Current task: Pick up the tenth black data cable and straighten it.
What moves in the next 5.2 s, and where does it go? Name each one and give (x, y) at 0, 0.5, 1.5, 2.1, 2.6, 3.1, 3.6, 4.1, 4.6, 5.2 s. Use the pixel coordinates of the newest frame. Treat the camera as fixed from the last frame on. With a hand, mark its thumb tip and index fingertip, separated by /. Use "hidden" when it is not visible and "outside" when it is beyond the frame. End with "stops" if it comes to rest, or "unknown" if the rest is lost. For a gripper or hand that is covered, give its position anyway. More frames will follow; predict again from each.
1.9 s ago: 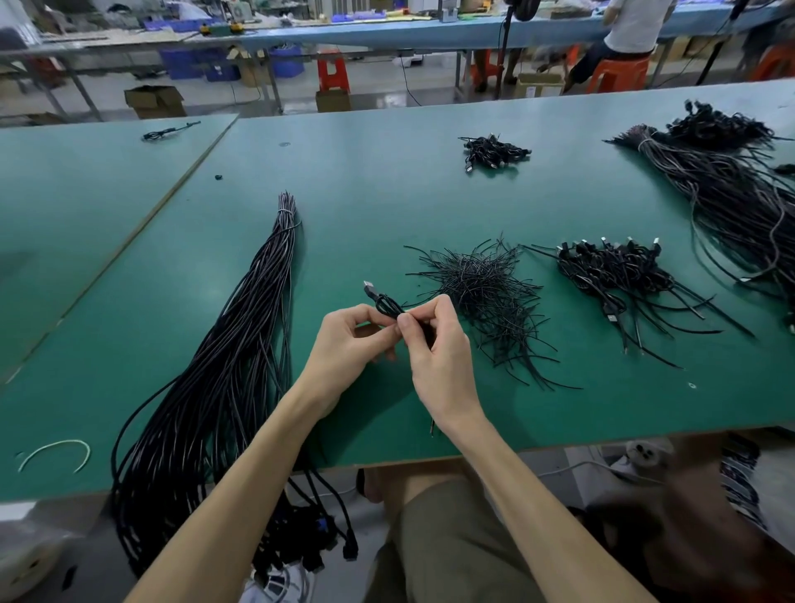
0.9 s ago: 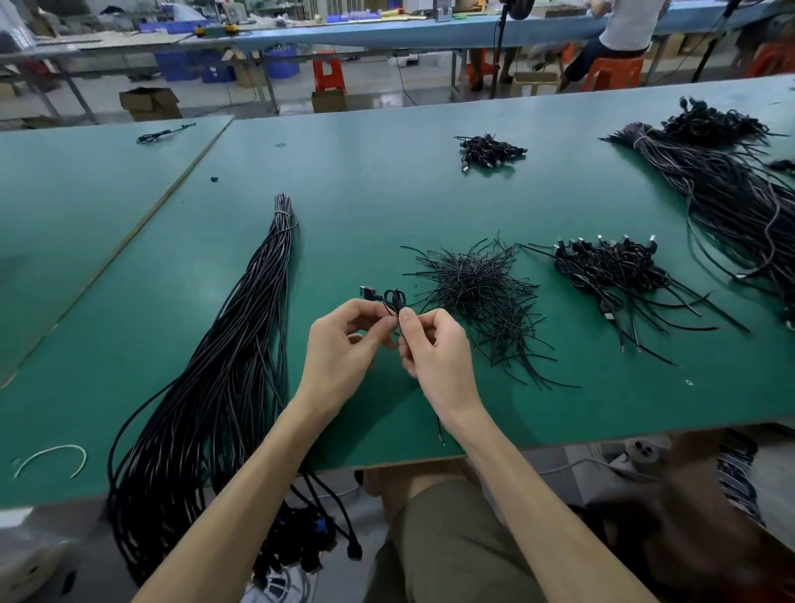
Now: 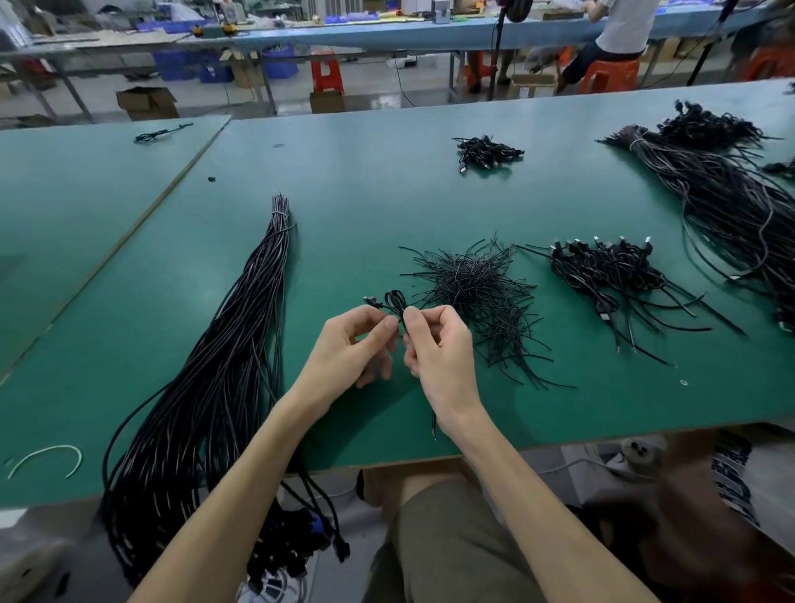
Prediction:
black USB data cable: (399, 312) (397, 320) (388, 313) (385, 317) (396, 324) (395, 312) (393, 322) (403, 312) (389, 317) (390, 329)
left hand: (396, 320)/(391, 339) (390, 328)/(387, 332) (379, 318)/(397, 342) (383, 331)/(394, 340) (387, 335)/(383, 335) (387, 316)/(390, 351) (387, 334)/(379, 346) (387, 321)/(389, 353) (382, 319)/(391, 341) (383, 334)/(375, 338)
right hand: (409, 309)/(409, 326) (405, 312)/(410, 339) (395, 315)/(401, 329) (390, 318)/(396, 333) (405, 321)/(414, 347) (405, 311)/(410, 330) (400, 314)/(412, 343) (414, 307)/(415, 327) (395, 313)/(398, 319) (399, 321)/(401, 349)

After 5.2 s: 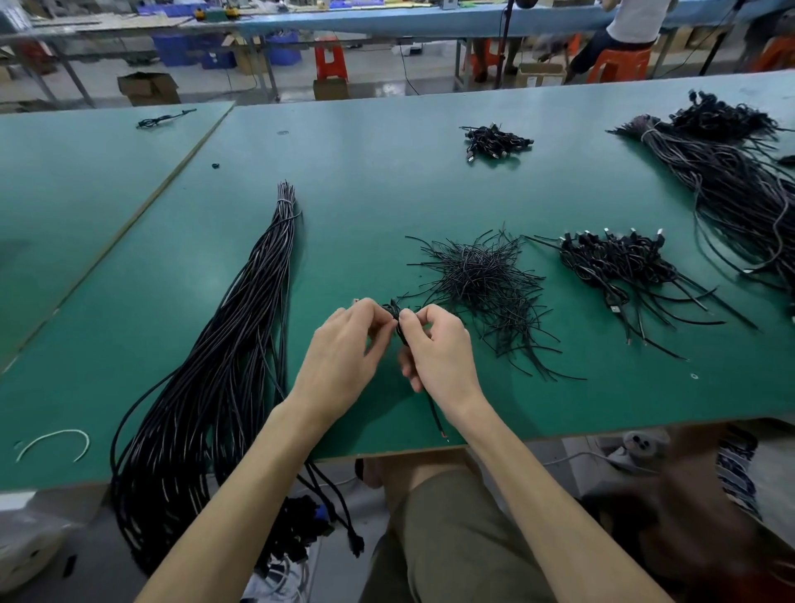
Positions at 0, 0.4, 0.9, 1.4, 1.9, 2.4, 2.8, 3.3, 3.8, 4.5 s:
black USB data cable: (397, 318) (405, 300) (395, 305) (399, 312) (395, 310) (389, 320) (388, 309) (384, 320) (381, 317) (386, 322)
left hand: (390, 323)/(383, 327) (384, 303)/(391, 325) (403, 317)/(392, 342) (392, 318)/(387, 325) (399, 314)/(401, 321) (382, 323)/(387, 320) (383, 307)/(381, 316) (383, 316)/(386, 322) (373, 315)/(373, 326) (394, 316)/(387, 320)
right hand: (407, 311)/(408, 338) (417, 298)/(415, 319) (405, 301)/(408, 325) (409, 306)/(415, 333) (405, 305)/(407, 329) (398, 306)/(394, 343) (396, 300)/(383, 328) (395, 314)/(377, 334) (378, 322)/(374, 348) (390, 321)/(392, 360)

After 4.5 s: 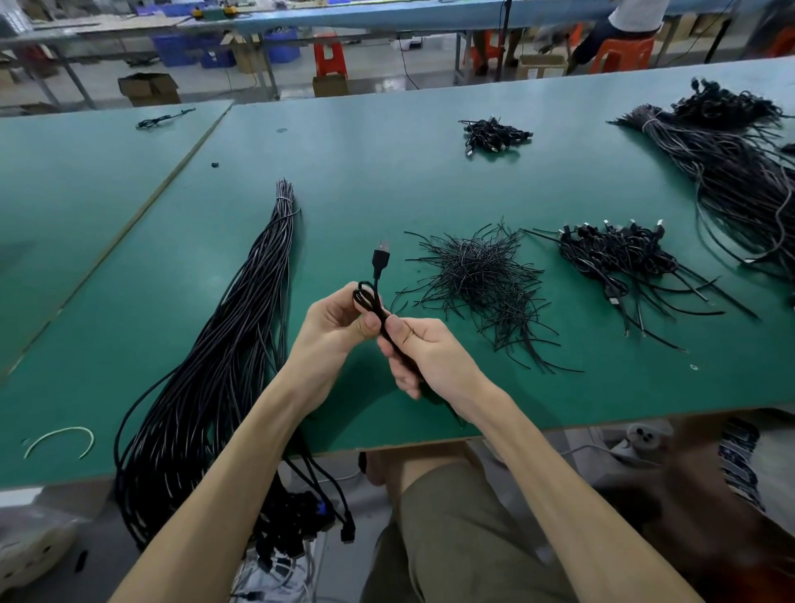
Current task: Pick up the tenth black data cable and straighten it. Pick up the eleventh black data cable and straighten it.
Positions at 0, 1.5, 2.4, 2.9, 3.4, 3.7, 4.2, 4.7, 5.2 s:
black USB data cable: (381, 317) (374, 279) (588, 256) (578, 257) stops
black USB data cable: hidden hidden hidden hidden hidden hidden (308, 314) (381, 316) (406, 332)
left hand: (390, 311)/(384, 315) (370, 261)/(388, 281) (576, 280)/(572, 267) (447, 245)/(468, 226) (320, 276)/(326, 255) (272, 300)/(271, 280) (328, 288)/(320, 290) (424, 282)/(416, 286) (420, 276)/(423, 307)
right hand: (387, 316)/(389, 355) (387, 313)/(378, 341) unknown

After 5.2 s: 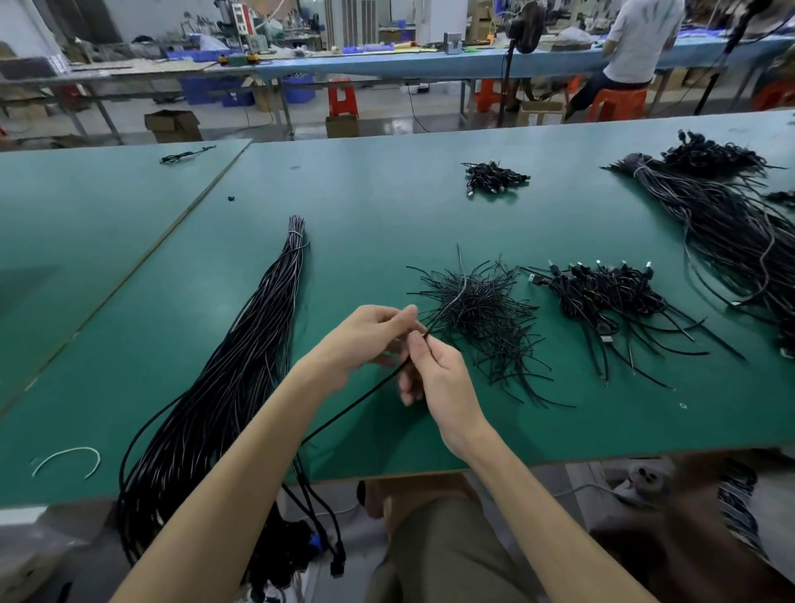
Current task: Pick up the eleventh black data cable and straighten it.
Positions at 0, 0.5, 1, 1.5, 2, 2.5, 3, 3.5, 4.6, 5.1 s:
black USB data cable: (405, 363) (398, 370) (390, 316) (417, 318) (442, 329) (426, 327) (414, 326) (430, 329) (434, 329) (430, 336)
left hand: (420, 310)/(422, 339) (386, 384)/(380, 403) (384, 271)/(393, 277) (361, 315)/(364, 313) (392, 352)/(397, 365) (367, 327)/(384, 323) (374, 331)/(367, 361) (388, 336)/(383, 371) (396, 342)/(416, 381) (388, 340)/(401, 338)
right hand: (412, 332)/(403, 365) (418, 327)/(406, 362) (399, 331)/(379, 361) (412, 329)/(402, 346) (423, 333)/(420, 334) (394, 352)/(399, 344) (405, 341)/(399, 350) (416, 341)/(415, 347) (421, 338)/(421, 348) (410, 343)/(401, 350)

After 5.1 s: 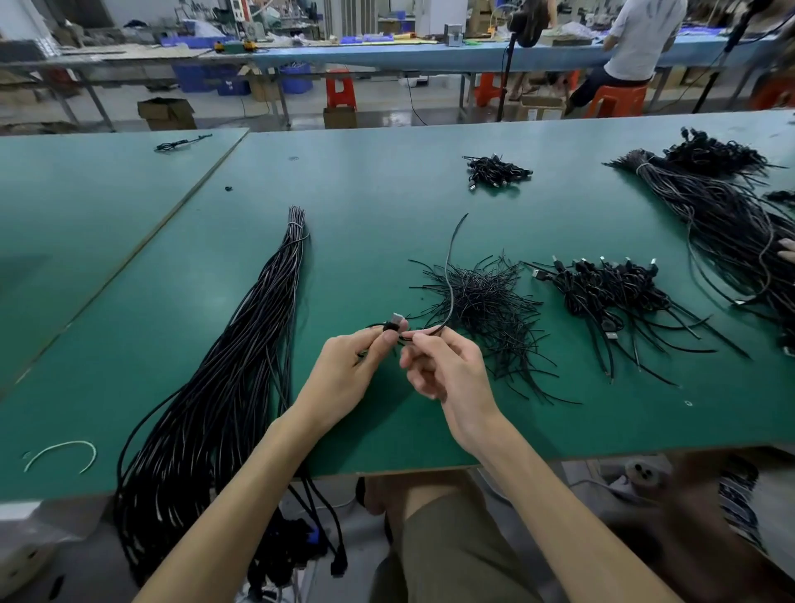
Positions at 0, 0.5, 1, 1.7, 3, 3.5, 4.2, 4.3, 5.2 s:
black USB data cable: (435, 331) (426, 337) (414, 327) (371, 314) (397, 341) (393, 349) (378, 321) (371, 329) (378, 356)
left hand: (393, 334)/(405, 332) (383, 334)/(407, 327) (363, 307)/(389, 308) (349, 296)/(361, 319) (357, 314)/(381, 311) (374, 327)/(380, 353) (357, 320)/(369, 322) (349, 315)/(364, 311) (367, 330)/(376, 356)
right hand: (415, 337)/(406, 344) (403, 347)/(395, 341) (410, 336)/(393, 334) (392, 351)/(384, 333) (388, 365)/(373, 340) (405, 366)/(381, 336) (399, 364)/(383, 315) (395, 365)/(374, 327) (432, 346)/(411, 315)

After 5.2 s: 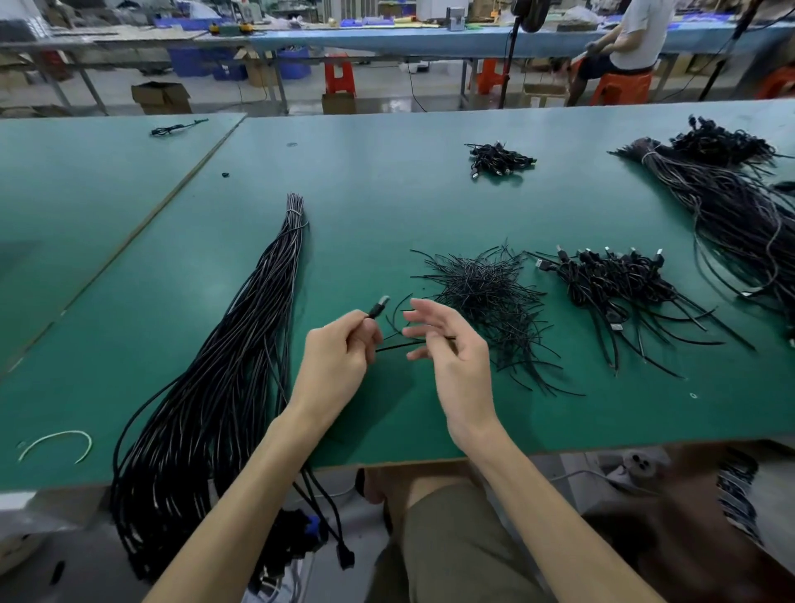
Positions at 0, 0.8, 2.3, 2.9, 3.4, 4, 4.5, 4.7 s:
black USB data cable: (379, 347) (370, 319) (378, 339) (390, 333) (349, 318) (311, 314) (337, 317) (354, 322)
left hand: (368, 320)/(377, 346) (377, 327)/(377, 338) (372, 320)/(378, 352) (377, 333)/(385, 356) (320, 297)/(330, 309) (278, 297)/(286, 302) (300, 291)/(318, 300) (325, 295)/(345, 310)
right hand: (434, 336)/(414, 305) (422, 329)/(413, 296) (386, 351)/(386, 337) (412, 330)/(403, 324) (422, 327)/(410, 324) (404, 331)/(393, 320) (379, 349)/(374, 345) (354, 367)/(357, 362)

